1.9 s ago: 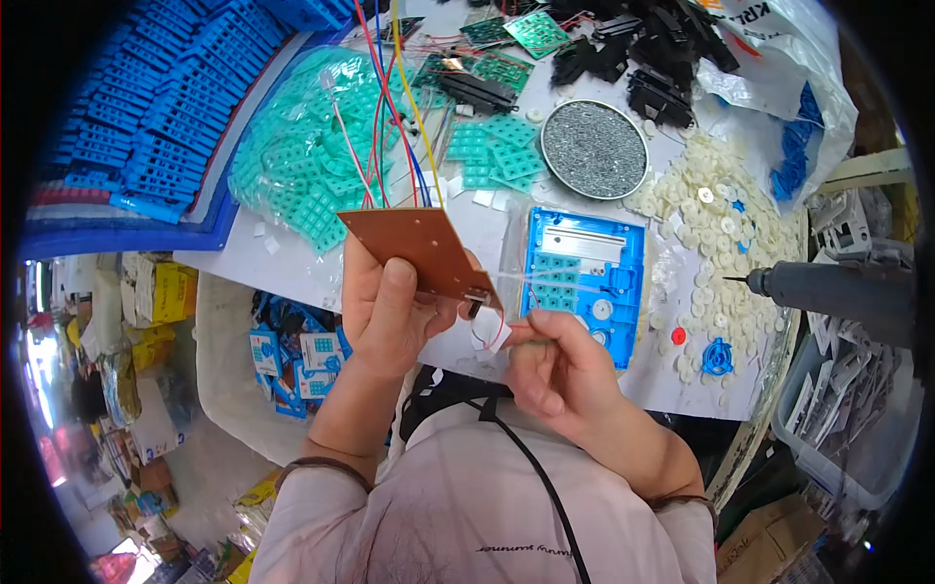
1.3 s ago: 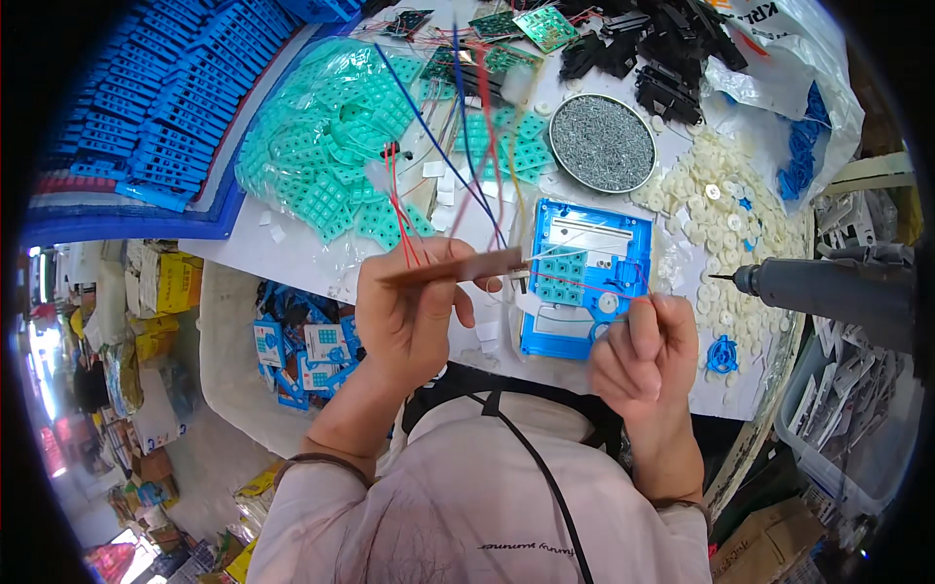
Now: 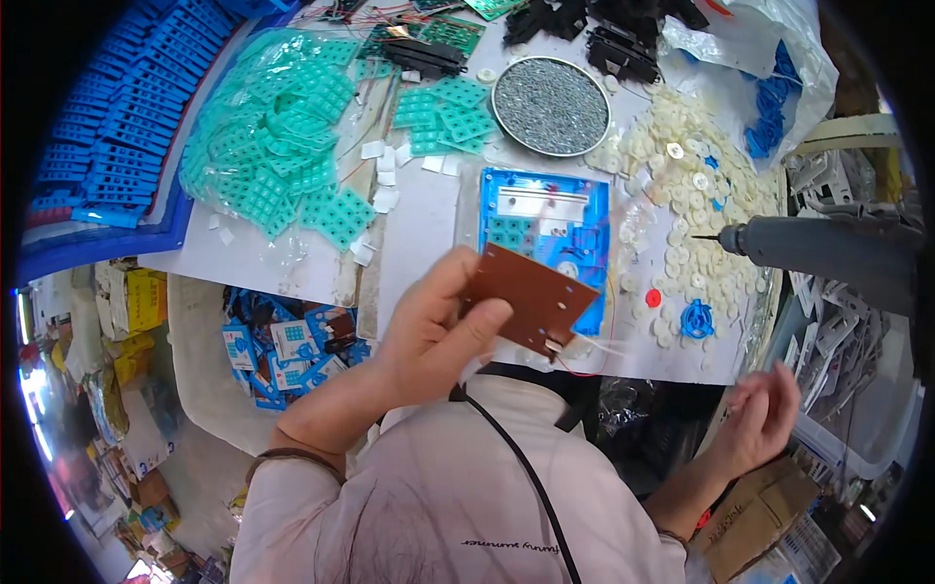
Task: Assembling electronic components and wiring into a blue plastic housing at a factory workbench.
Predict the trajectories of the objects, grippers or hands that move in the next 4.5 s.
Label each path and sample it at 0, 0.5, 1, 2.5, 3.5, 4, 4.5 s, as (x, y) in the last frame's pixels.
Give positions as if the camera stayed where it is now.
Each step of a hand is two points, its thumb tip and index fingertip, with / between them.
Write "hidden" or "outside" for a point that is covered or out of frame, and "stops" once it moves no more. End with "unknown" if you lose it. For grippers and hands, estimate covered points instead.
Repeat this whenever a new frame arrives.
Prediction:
brown circuit board with wires: (530, 299) (553, 286) (524, 250) (513, 246) stops
gray electric screwdriver: (825, 251) (825, 251) (825, 251) (825, 251) (825, 251) (686, 277) (685, 275)
white square of backing paper: hidden (502, 365) (517, 331) hidden (520, 331) stops
left hand: (502, 313)/(517, 289) (494, 384)/(508, 322) (456, 375)/(462, 307) (527, 114)/(526, 109) (503, 283)/(505, 278) (505, 297)/(511, 293) (505, 294)/(509, 292)
right hand: (749, 385)/(767, 349) (568, 277)/(560, 250) (527, 239)/(521, 208) (505, 338)/(515, 254) (876, 325)/(900, 287) (595, 299)/(616, 220) (599, 276)/(612, 222)

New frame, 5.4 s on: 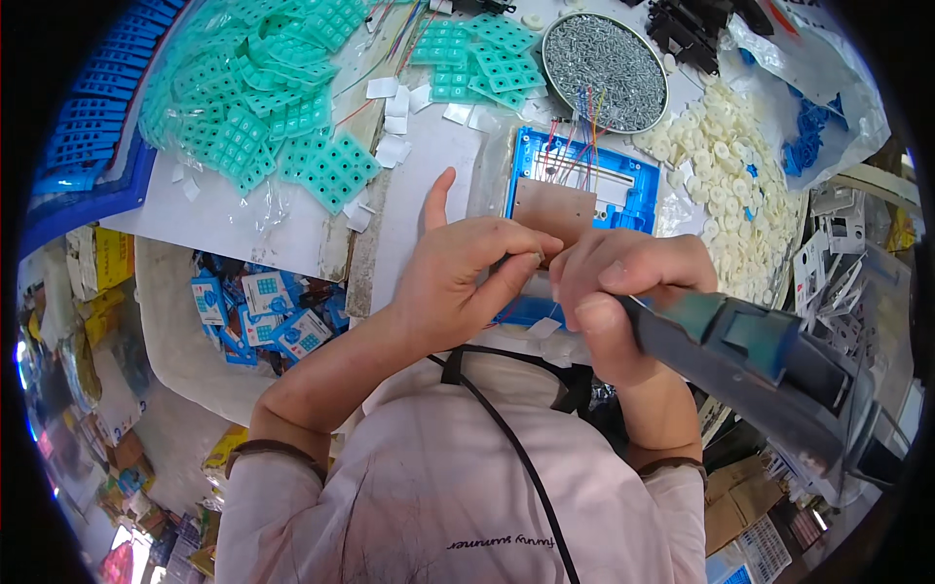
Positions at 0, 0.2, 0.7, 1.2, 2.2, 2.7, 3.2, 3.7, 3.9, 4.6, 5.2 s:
gray electric screwdriver: (723, 350) (731, 361) (782, 399) (787, 424) (755, 359) (725, 363) (730, 361) (758, 391) (754, 392) (732, 355) (795, 361)
left hand: (527, 261)/(547, 255) (531, 266)/(549, 256) (517, 297)/(512, 301) (545, 316)/(540, 318) (513, 259)/(527, 255) (520, 262)/(538, 246) (521, 264)/(533, 252) (542, 292)/(539, 295) (536, 284)/(532, 290) (521, 265)/(530, 259) (579, 265)/(586, 246)
right hand: (577, 316)/(628, 271) (582, 330)/(636, 282) (706, 431)/(755, 344) (729, 481)/(767, 385) (628, 342)/(674, 280) (579, 312)/(629, 274) (588, 328)/(639, 278) (695, 411)/(734, 323) (666, 392)/(718, 311) (585, 332)/(639, 284) (736, 369)/(779, 292)

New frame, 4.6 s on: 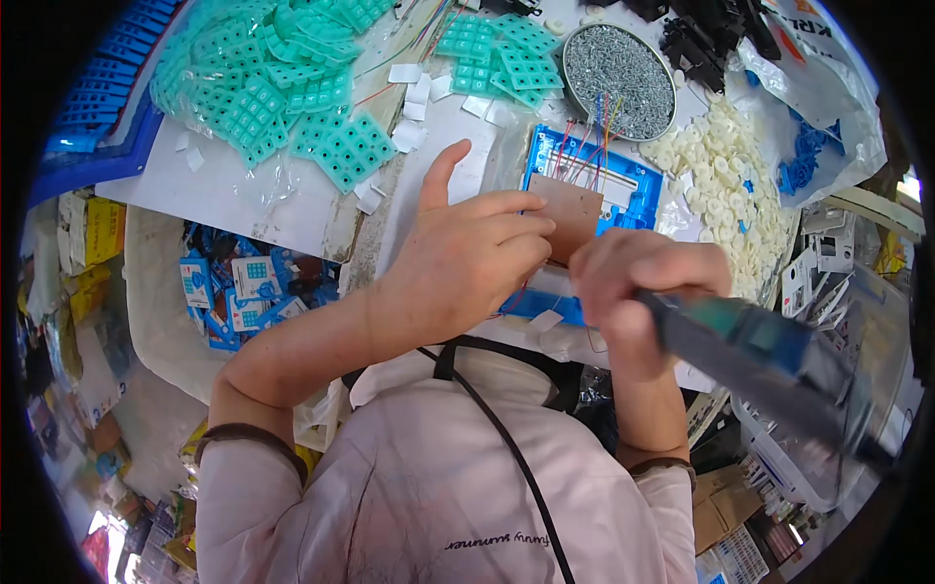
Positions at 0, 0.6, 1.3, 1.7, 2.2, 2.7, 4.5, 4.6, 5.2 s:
gray electric screwdriver: (738, 343) (796, 348) (788, 295) (739, 336) (721, 347) (731, 368) (839, 240) stops
left hand: (527, 259)/(537, 254) (584, 263)/(593, 244) (625, 52)/(609, 53) (641, 100)/(608, 104) (496, 219)/(493, 217) (523, 276)/(531, 264) (520, 325)/(532, 312) (521, 321)/(534, 310) (532, 256)/(545, 243)
right hand: (601, 319)/(654, 276) (742, 356)/(779, 290) (688, 256)/(722, 207) (605, 323)/(657, 280) (593, 324)/(647, 285) (610, 369)/(681, 307) (781, 292)/(844, 259) (770, 314)/(835, 290) (565, 269)/(569, 244)

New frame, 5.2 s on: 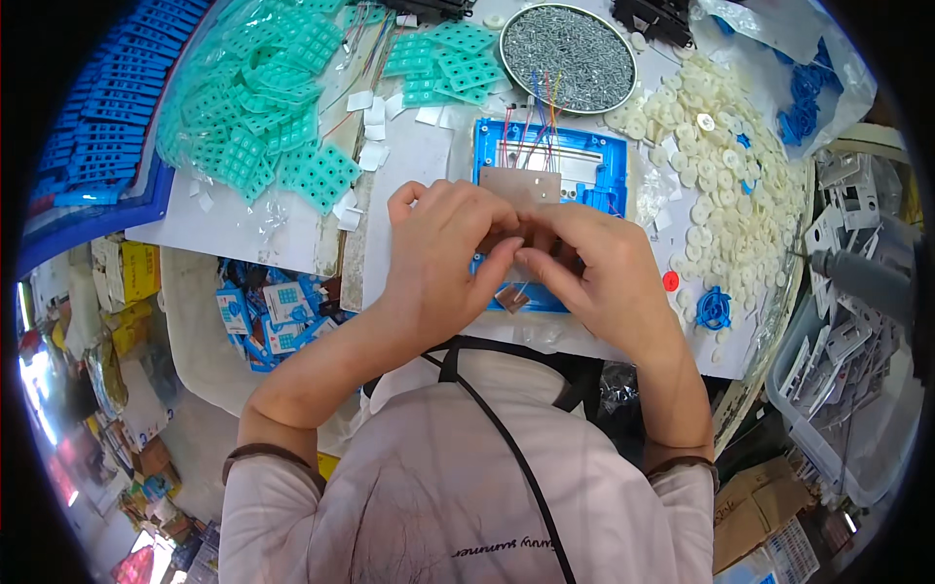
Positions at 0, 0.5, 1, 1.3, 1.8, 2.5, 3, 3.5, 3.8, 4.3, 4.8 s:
left hand: (502, 248)/(507, 232) (479, 315)/(477, 296) (510, 262)/(504, 254) (507, 265)/(511, 252) (515, 258)/(520, 243) (507, 260)/(513, 249) (514, 255)/(518, 244) (505, 256)/(510, 243) (511, 259)/(512, 254) (522, 260)/(524, 253) (519, 242)/(526, 245)
right hand: (531, 256)/(531, 229) (539, 285)/(534, 274) (556, 254)/(552, 231) (543, 251)/(544, 240) (545, 257)/(547, 251) (544, 252)/(544, 250) (546, 252)/(544, 249) (543, 251)/(542, 247) (551, 247)/(553, 226) (545, 268)/(550, 254) (533, 284)/(529, 274)

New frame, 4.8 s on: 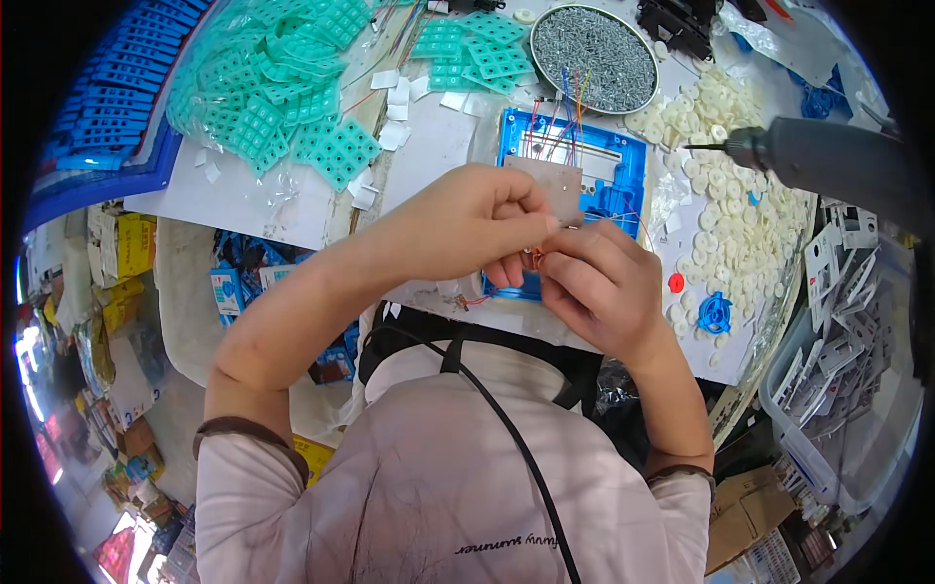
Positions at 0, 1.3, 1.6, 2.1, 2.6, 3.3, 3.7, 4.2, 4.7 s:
white square of backing paper: hidden (477, 264) (427, 282) (421, 236) (417, 188) stops
left hand: (538, 232)/(543, 237) (469, 274)/(458, 254) (460, 280)/(445, 279) (509, 206)/(498, 215) (560, 290)/(555, 278) (541, 296)/(543, 279) (542, 291)/(551, 273) (570, 291)/(578, 280) (568, 290)/(591, 269)
right hand: (547, 276)/(547, 265) (569, 312)/(545, 265) (553, 308)/(529, 255) (537, 315)/(516, 255) (601, 303)/(604, 261) (571, 309)/(553, 281) (580, 318)/(573, 298) (544, 365)/(534, 340) (607, 308)/(603, 298)

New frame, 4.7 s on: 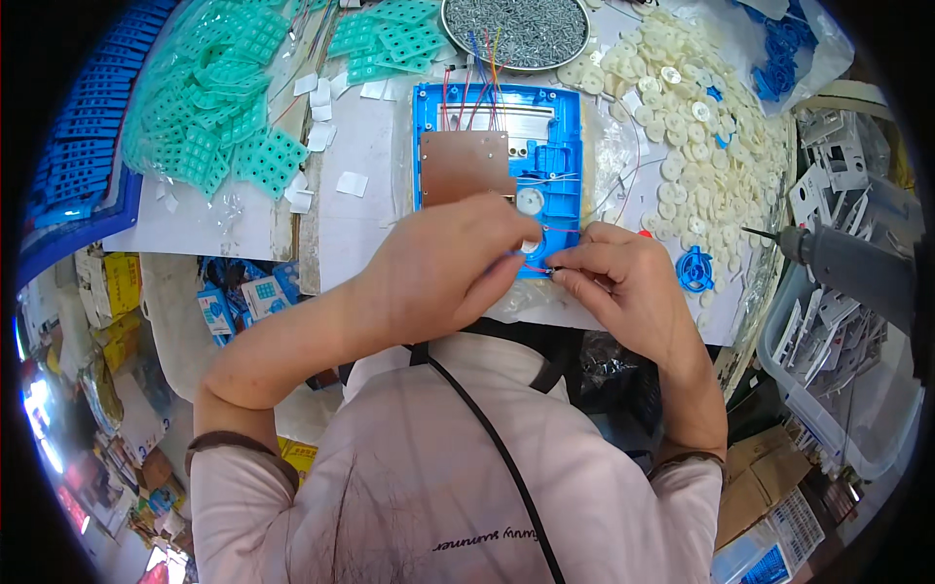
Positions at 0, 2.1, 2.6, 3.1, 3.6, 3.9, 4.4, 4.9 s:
left hand: (511, 262)/(530, 235) (482, 111)/(470, 90) (479, 88)/(468, 70) (500, 100)/(504, 86) (499, 115)/(501, 103) (502, 138)/(505, 130) (507, 190)/(517, 175) (522, 133)/(526, 125)
right hand: (563, 276)/(558, 265) (500, 159)/(496, 145) (484, 254)/(461, 201) (555, 93)/(541, 71) (528, 166)/(534, 158) (523, 196)/(531, 190) (541, 204)/(541, 185) (556, 175)/(548, 158)

